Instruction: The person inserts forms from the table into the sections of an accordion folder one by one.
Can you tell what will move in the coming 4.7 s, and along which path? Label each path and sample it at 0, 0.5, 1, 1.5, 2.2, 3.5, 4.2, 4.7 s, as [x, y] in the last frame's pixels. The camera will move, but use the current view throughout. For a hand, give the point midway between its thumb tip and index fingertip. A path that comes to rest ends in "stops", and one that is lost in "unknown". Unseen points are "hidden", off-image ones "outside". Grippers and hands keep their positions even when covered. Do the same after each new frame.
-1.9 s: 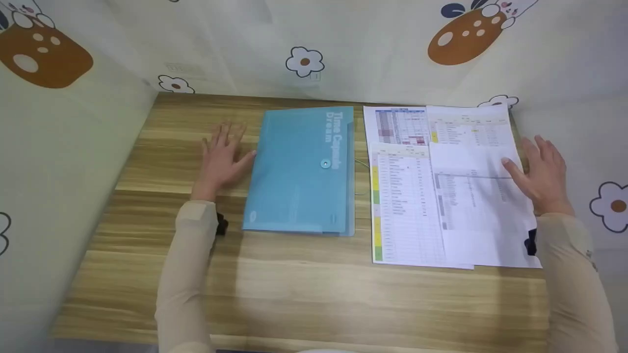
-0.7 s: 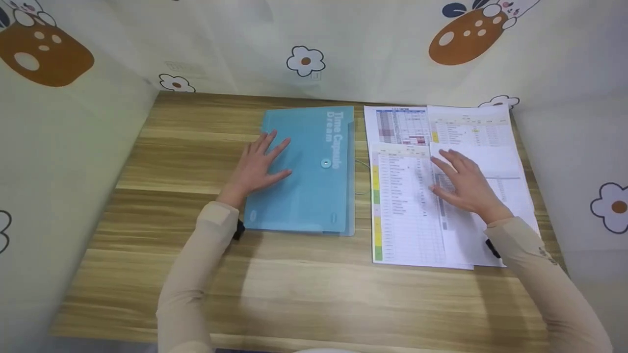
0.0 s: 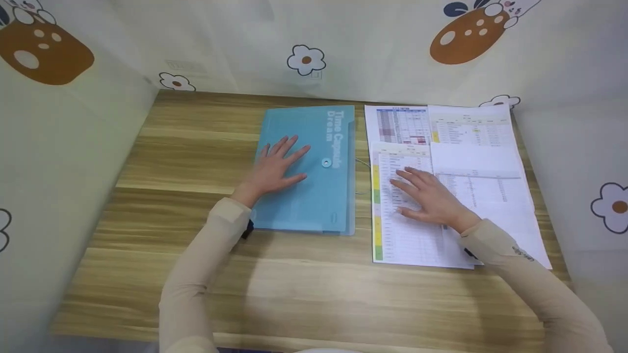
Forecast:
left hand: [304, 164] [316, 165] [327, 167] [337, 169] [351, 172] [347, 177] [349, 175] [349, 166]
right hand: [391, 199] [372, 215] [356, 230] [351, 235] stops

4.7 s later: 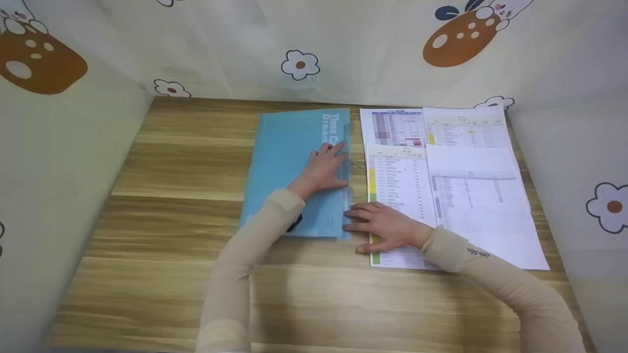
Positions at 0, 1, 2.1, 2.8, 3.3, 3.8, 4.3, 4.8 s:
left hand: [345, 170] [339, 152] [319, 135] stops
right hand: [347, 243] [347, 242] [347, 242] [347, 242] [352, 233] [389, 195] [435, 173] [465, 169]

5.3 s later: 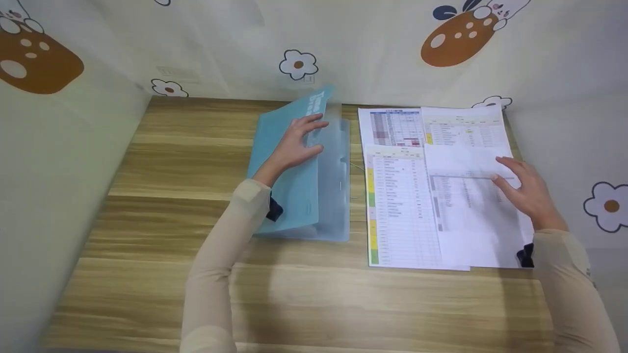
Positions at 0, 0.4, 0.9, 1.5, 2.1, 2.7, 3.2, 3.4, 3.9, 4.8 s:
white form with gray table: [481, 206] [481, 206] [481, 206] [481, 206] [479, 206] [481, 203] [483, 201] [484, 200] [487, 191] [481, 162]
right hand: [491, 171] [508, 176] [515, 191] [513, 199] [514, 200] [512, 197] [512, 197] [516, 196] [524, 186] [522, 167]

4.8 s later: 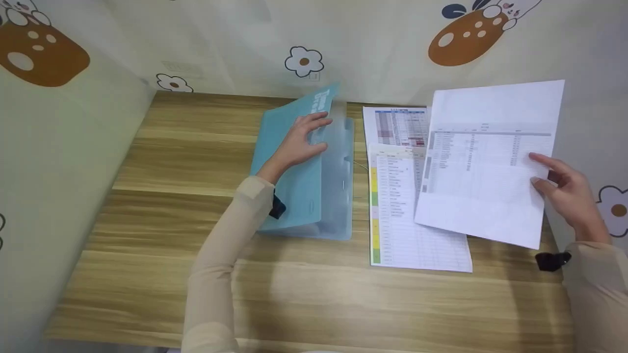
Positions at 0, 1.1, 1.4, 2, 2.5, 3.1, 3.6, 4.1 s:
white form with gray table: [488, 163] [459, 152] [454, 147] [434, 142] [406, 149] [381, 163] [368, 167] [359, 165]
right hand: [528, 169] [495, 165] [490, 162] [468, 163] [442, 167] [414, 174] [398, 174] [393, 167]

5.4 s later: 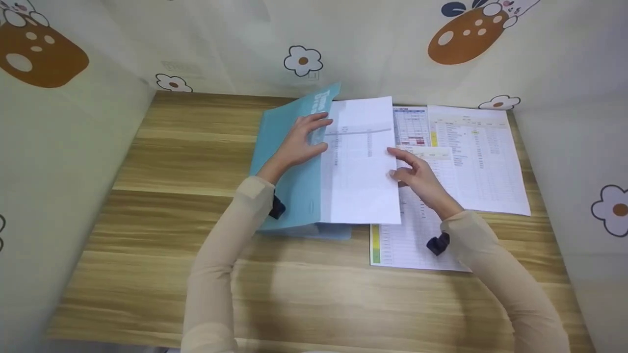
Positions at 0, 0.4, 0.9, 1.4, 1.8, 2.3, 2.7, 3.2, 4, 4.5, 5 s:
white form with gray table: [346, 162] [343, 162] [341, 163] [336, 161] [328, 161] [326, 162] [327, 160] [325, 162] [327, 167] stops
right hand: [386, 163] [385, 191] [380, 192] [374, 189] [361, 189] [352, 192] [356, 189] [349, 190] [331, 197] [324, 197] [329, 194]

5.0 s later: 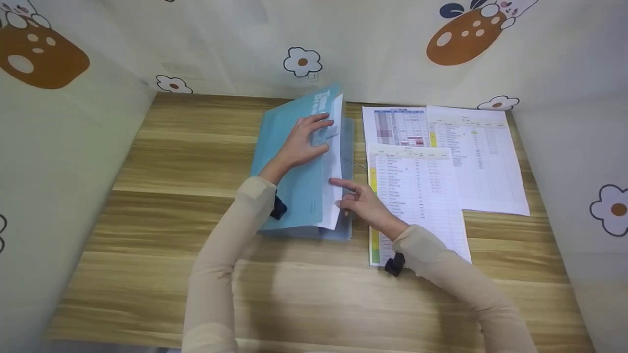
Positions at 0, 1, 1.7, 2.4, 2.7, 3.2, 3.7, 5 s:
right hand: [328, 194] [322, 189] [321, 197] [327, 185] [357, 170] [409, 160] [441, 178] [453, 198]

